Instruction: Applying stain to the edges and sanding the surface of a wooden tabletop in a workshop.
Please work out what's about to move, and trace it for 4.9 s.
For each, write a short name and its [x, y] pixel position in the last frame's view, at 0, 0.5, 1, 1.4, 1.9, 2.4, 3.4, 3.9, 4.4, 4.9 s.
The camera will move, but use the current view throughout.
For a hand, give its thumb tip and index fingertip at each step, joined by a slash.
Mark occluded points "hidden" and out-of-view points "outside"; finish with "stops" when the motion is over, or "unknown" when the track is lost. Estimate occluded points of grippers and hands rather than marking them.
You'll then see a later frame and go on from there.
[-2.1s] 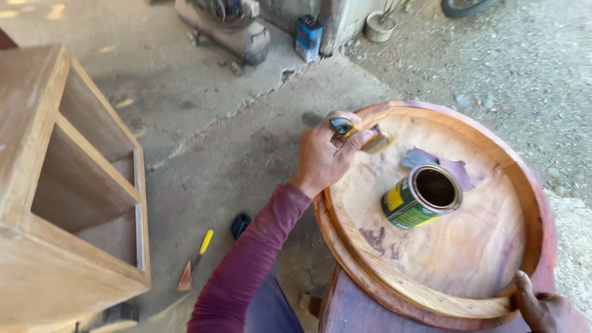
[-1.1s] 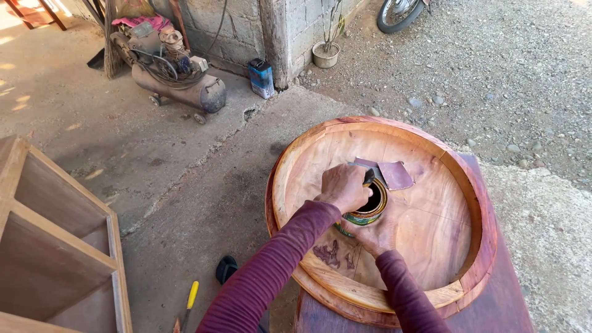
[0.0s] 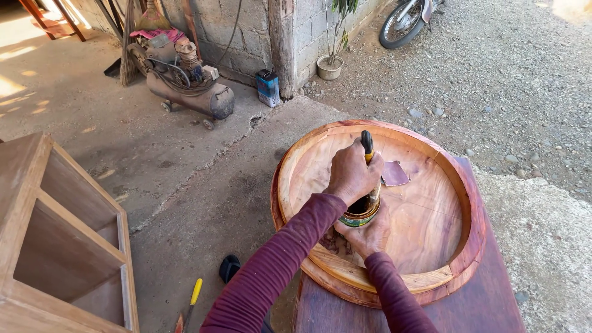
paintbrush with black and yellow handle: [370, 163] [332, 170] [308, 169] [294, 169] [284, 160] [277, 200] [281, 160] [265, 227] [283, 145] [296, 257]
green and yellow stain can: [359, 209] [358, 207] [358, 211] [356, 210] [355, 208] [361, 208] [360, 209] [368, 212] [375, 214] [353, 199]
left hand: [378, 154]/[367, 154] [337, 160]/[328, 161] [315, 160]/[307, 163] [301, 159]/[294, 163] [287, 167]/[287, 162] [282, 200]/[281, 196] [286, 166]/[286, 160] [271, 226]/[268, 226] [285, 147]/[283, 149] [303, 274]/[304, 264]
right hand: [345, 210]/[369, 194] [375, 202]/[367, 192] [351, 214]/[373, 196] [344, 221]/[376, 200] [348, 224]/[376, 200] [369, 217]/[380, 202] [355, 235]/[376, 208] unknown

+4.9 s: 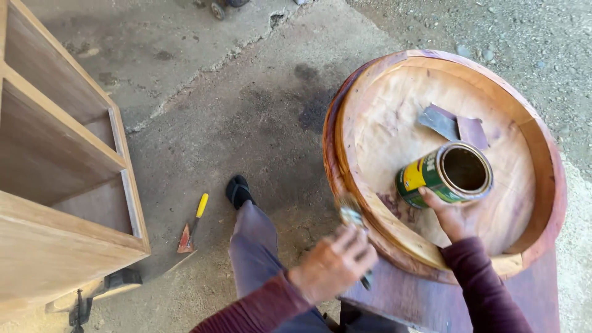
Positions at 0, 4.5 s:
paintbrush with black and yellow handle: [356, 236] [301, 205]
green and yellow stain can: [444, 176] [470, 185]
left hand: [366, 258]/[368, 247] [294, 209]/[295, 203]
right hand: [423, 190]/[448, 170] [470, 202]/[468, 187]

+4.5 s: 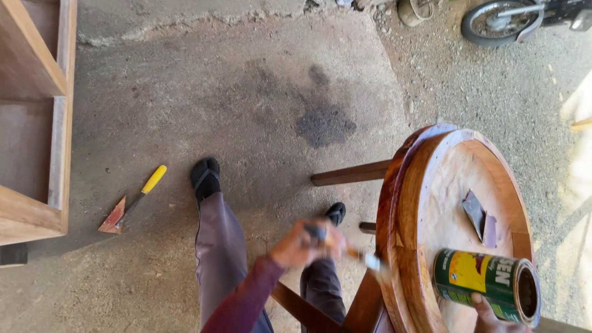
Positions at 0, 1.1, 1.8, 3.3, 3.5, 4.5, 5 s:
paintbrush with black and yellow handle: [350, 252] [380, 227] [383, 289] [431, 132] [421, 176] outside outside
green and yellow stain can: [486, 285] [476, 276] [483, 281] [474, 281] [485, 273] [499, 288] [499, 288]
left hand: [339, 253]/[341, 245] [391, 220]/[381, 226] [382, 305]/[387, 297] [437, 136]/[432, 130] [425, 180]/[423, 172] outside outside
right hand: [475, 297]/[491, 289] [465, 284]/[492, 266] [468, 288]/[498, 269] [450, 296]/[474, 282] [455, 282]/[470, 271] outside outside

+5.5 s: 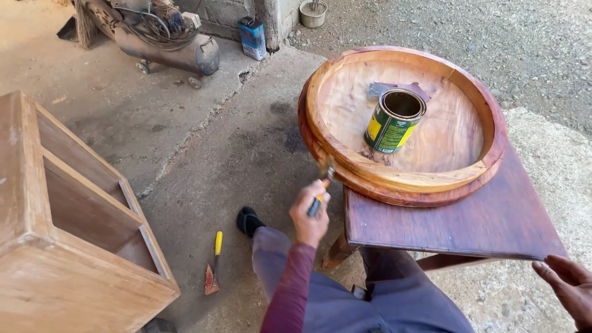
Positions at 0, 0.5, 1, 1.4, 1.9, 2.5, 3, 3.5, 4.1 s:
paintbrush with black and yellow handle: [323, 188] [324, 176] [429, 209] [427, 212] [449, 218] [355, 199] [445, 230] [442, 226] [383, 182]
left hand: [328, 194]/[324, 188] [329, 182]/[328, 174] [435, 232]/[450, 220] [416, 228]/[431, 218] [448, 241]/[464, 234] [360, 219]/[370, 208] [432, 253]/[449, 242] [434, 243]/[448, 233] [383, 198]/[395, 184]
right hand: [536, 265]/[550, 261] [543, 279]/[553, 275] [550, 278]/[556, 274] [547, 281]/[552, 276] [535, 290]/[537, 285] [513, 310]/[516, 306] [501, 306]/[504, 300] [501, 298]/[505, 295] [503, 292]/[509, 287]

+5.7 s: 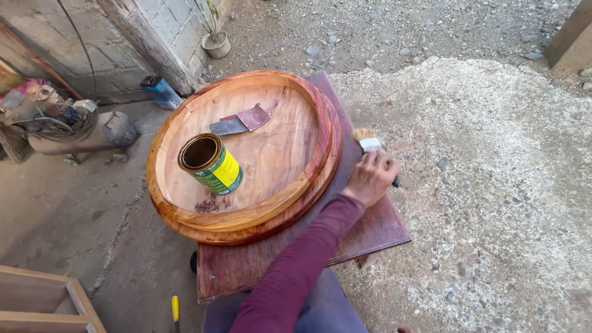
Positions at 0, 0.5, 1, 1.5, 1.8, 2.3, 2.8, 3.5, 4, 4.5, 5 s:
paintbrush with black and yellow handle: [376, 153] [312, 221] [307, 231] [174, 255] [140, 224] [121, 197] [240, 195] [205, 209] [182, 204] [164, 122] [170, 121]
round wooden tabletop: [244, 157] [244, 157] [244, 157] [244, 157] [244, 157] [276, 159] [256, 157] [254, 162] [227, 168] [230, 158] [230, 158]
left hand: [385, 163]/[384, 162] [324, 239]/[324, 238] [319, 251]/[323, 244] [176, 259]/[173, 252] [142, 223]/[136, 221] [131, 200]/[121, 197] [253, 214]/[245, 200] [213, 218]/[200, 203] [189, 219]/[180, 204] [169, 126]/[161, 120] [179, 124]/[170, 124]

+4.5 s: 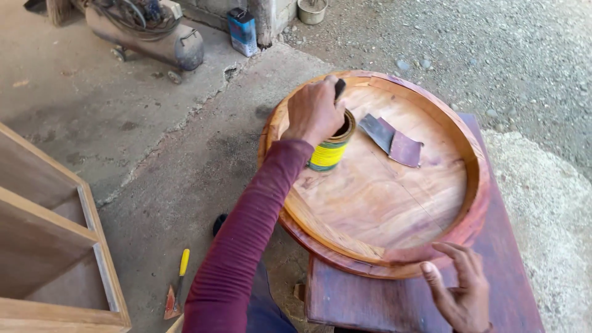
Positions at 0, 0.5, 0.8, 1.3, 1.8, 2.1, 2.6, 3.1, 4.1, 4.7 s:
paintbrush with black and yellow handle: [339, 93] [332, 89] [324, 94] [331, 98] [325, 89] [323, 86] [321, 75] [279, 122] [349, 212] [321, 194]
green and yellow stain can: [330, 143] [330, 143] [330, 143] [338, 124] [334, 129] [336, 129] [332, 132] [334, 123] stops
round wooden tabletop: [374, 174] [374, 174] [374, 174] [374, 174] [374, 174] [374, 174] [374, 174] [374, 174] [383, 167] [392, 184]
left hand: [344, 100]/[335, 87] [340, 98]/[328, 91] [342, 96]/[325, 95] [341, 94]/[331, 94] [332, 76]/[324, 78] [329, 72]/[320, 75] [326, 58]/[315, 62] [273, 105]/[267, 113] [348, 218]/[338, 207] [330, 198]/[318, 186]
right hand: [424, 266]/[435, 247] [502, 274]/[522, 263] [360, 181]/[394, 140] [329, 123]/[338, 97] [305, 140]/[344, 104] [333, 125]/[340, 106] [301, 145]/[348, 110] [309, 140]/[353, 105] [460, 212]/[454, 214] [450, 243]/[451, 256]

